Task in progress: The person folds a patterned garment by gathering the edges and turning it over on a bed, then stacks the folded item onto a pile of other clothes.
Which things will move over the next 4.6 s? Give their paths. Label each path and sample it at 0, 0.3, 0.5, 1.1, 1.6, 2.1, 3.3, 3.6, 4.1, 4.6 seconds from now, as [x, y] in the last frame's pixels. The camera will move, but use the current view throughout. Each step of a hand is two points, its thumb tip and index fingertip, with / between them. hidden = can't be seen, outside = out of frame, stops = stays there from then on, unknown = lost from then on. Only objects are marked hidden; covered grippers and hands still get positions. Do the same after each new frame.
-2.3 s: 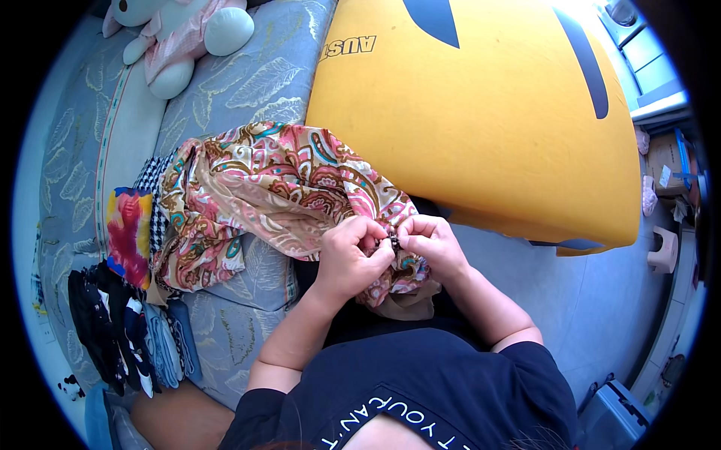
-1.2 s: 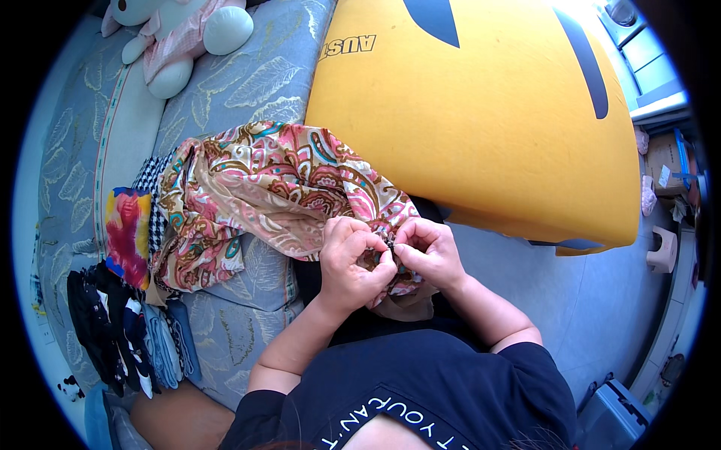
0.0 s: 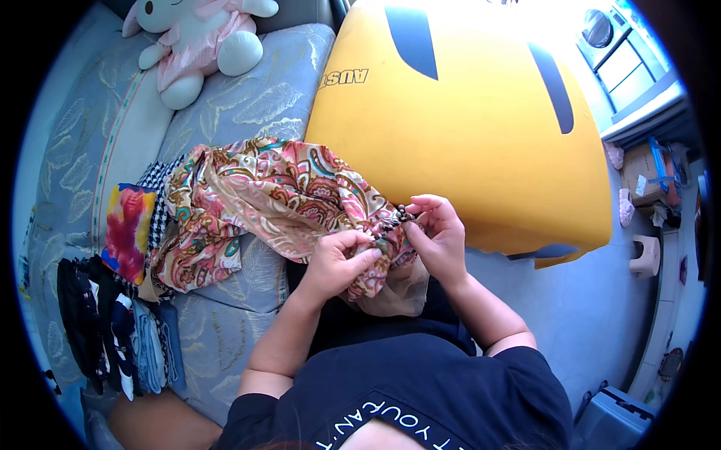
pink and tan paisley garment: [287, 202] [274, 203] [269, 216] [304, 210] [308, 219] [345, 203] [298, 195] [292, 197] [297, 196] [299, 196]
left hand: [376, 254]/[376, 245] [334, 219]/[326, 215] [346, 247]/[321, 252] [388, 250]/[389, 221] [354, 128]/[374, 134] [388, 93]/[413, 104] [377, 213]/[387, 227] [362, 200]/[388, 213] [387, 218]/[397, 235] [364, 213]/[380, 238]
right hand: [409, 224]/[414, 202] [427, 212]/[427, 192] [428, 211]/[434, 203] [460, 223]/[434, 219] [419, 222]/[419, 205] [468, 193]/[444, 181] [395, 251]/[385, 238] [409, 244]/[391, 232] [414, 229]/[419, 217] [437, 211]/[430, 212]

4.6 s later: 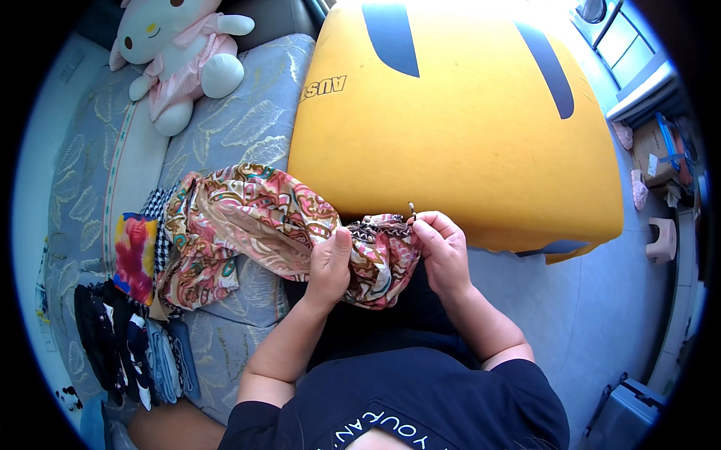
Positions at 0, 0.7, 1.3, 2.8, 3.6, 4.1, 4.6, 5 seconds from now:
left hand: [341, 230]/[363, 253] [394, 260]/[396, 235] [383, 256]/[381, 248] [364, 247]/[359, 241] [363, 244]/[364, 242] [358, 246]/[353, 240] stops
right hand: [418, 222]/[411, 222] [411, 236]/[407, 234] [408, 241]/[405, 231] [398, 258]/[400, 235] [394, 249]/[392, 245] [390, 259]/[387, 250] [392, 252]/[397, 250] [388, 252]/[389, 242]

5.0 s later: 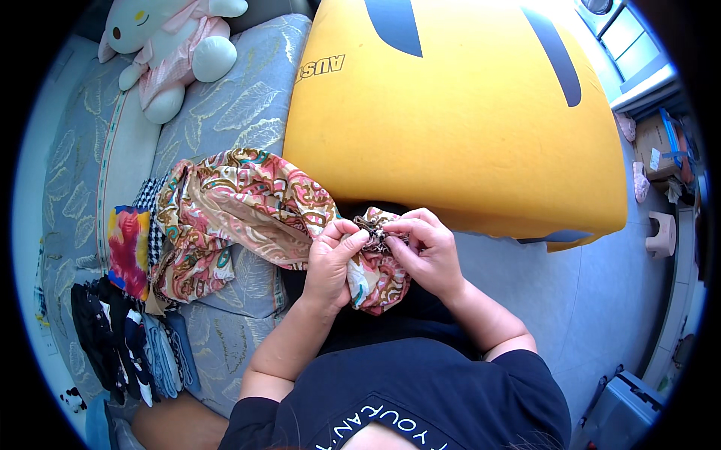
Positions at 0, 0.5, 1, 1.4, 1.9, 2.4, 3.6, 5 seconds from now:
left hand: [362, 234]/[355, 229] [368, 233]/[373, 221] [375, 241]/[378, 226] [376, 240]/[377, 231] [373, 237]/[374, 231] [369, 233]/[371, 236] [366, 236]/[362, 218] [367, 241]/[370, 244]

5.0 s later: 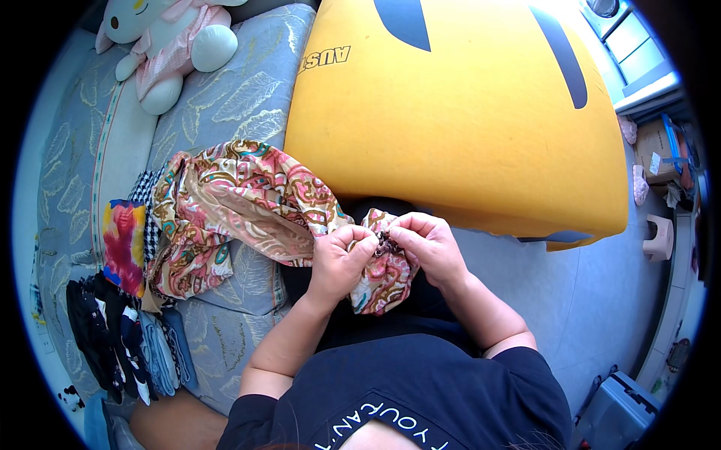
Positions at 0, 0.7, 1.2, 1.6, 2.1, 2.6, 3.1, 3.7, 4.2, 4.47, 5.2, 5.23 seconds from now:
pink and tan paisley garment: [267, 201] [268, 201] [268, 201] [268, 201] [266, 201] [266, 201] [266, 200] [127, 316] [195, 198] [195, 198] [198, 246] [194, 255]
left hand: [372, 239]/[375, 242] [379, 246]/[375, 235] [372, 242]/[375, 239] [370, 240]/[374, 241] [374, 242]/[365, 224] [369, 244]/[358, 225] [364, 243]/[354, 222] [366, 268]/[325, 216] [238, 256]/[190, 243] [224, 255]/[190, 242] [165, 284]/[176, 274] [160, 279]/[167, 270]
right hand: [392, 228]/[387, 230] [395, 227]/[391, 237] [393, 229]/[389, 240] [391, 231]/[388, 241] [392, 237]/[386, 235] [387, 238]/[383, 231] [388, 243]/[385, 234] [542, 114]/[536, 107] [402, 132]/[410, 94] [297, 178]/[264, 132] [472, 84]/[488, 42] [448, 88]/[462, 44]

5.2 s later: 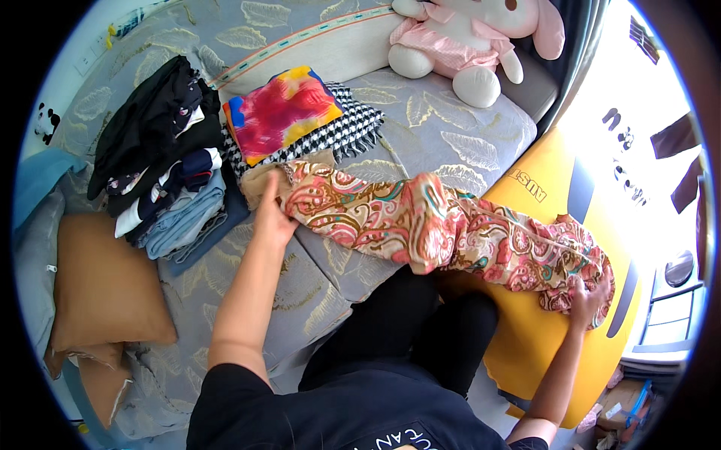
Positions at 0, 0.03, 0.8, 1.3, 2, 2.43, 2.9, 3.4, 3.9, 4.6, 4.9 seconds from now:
pink and tan paisley garment: [439, 228] [438, 233] [556, 262] [550, 262] [550, 262] [506, 252] [511, 252] [522, 255] [568, 275] [579, 269] [551, 254]
left hand: [278, 181]/[288, 184] [285, 175]/[292, 174] [448, 279]/[455, 262] [446, 250]/[444, 254] [434, 307]/[452, 299] [389, 343]/[409, 342] [400, 339]/[406, 333] [401, 241]/[412, 217] [423, 243]/[413, 221] [479, 209]/[484, 167] [490, 179]/[494, 160]
right hand: [583, 282]/[608, 268] [574, 275]/[599, 260] [515, 295]/[502, 267] [516, 284]/[497, 287] [460, 318]/[477, 294] [435, 372]/[437, 366] [408, 342]/[407, 330] [435, 319]/[431, 321] [511, 275]/[492, 254] [524, 230]/[511, 211] [528, 214]/[515, 198]

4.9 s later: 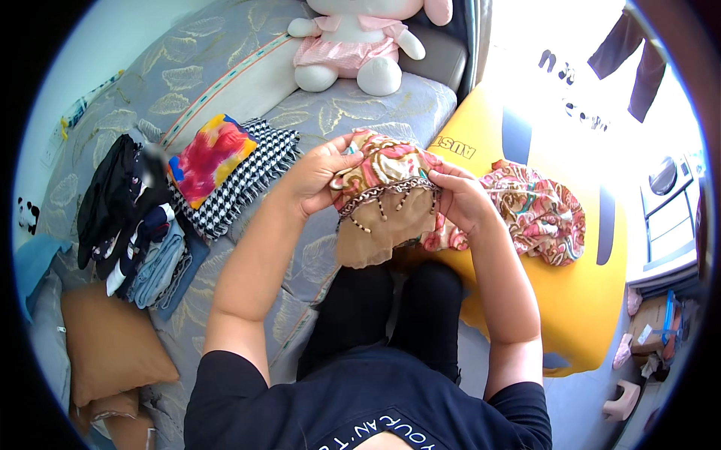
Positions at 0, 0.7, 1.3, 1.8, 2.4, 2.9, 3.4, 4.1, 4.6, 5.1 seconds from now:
pink and tan paisley garment: [422, 191] [471, 203] [470, 204] [433, 191] [432, 194] [427, 195] [426, 202] [444, 209] [465, 197] [471, 203]
left hand: [365, 152]/[374, 135] [382, 134]/[389, 133] [360, 192]/[363, 190] [345, 177]/[362, 173] [341, 182]/[360, 177] [338, 188]/[356, 182] [341, 198]/[353, 191] [361, 196]/[376, 193] [360, 167]/[377, 171] [396, 199]/[393, 174]
right hand: [430, 170]/[416, 161] [424, 162]/[405, 165] [439, 164]/[412, 162] [447, 177]/[420, 176] [446, 182]/[418, 181] [443, 185]/[416, 183] [434, 195]/[418, 196] [391, 237]/[397, 235] [440, 192]/[430, 188] [443, 203]/[435, 199]

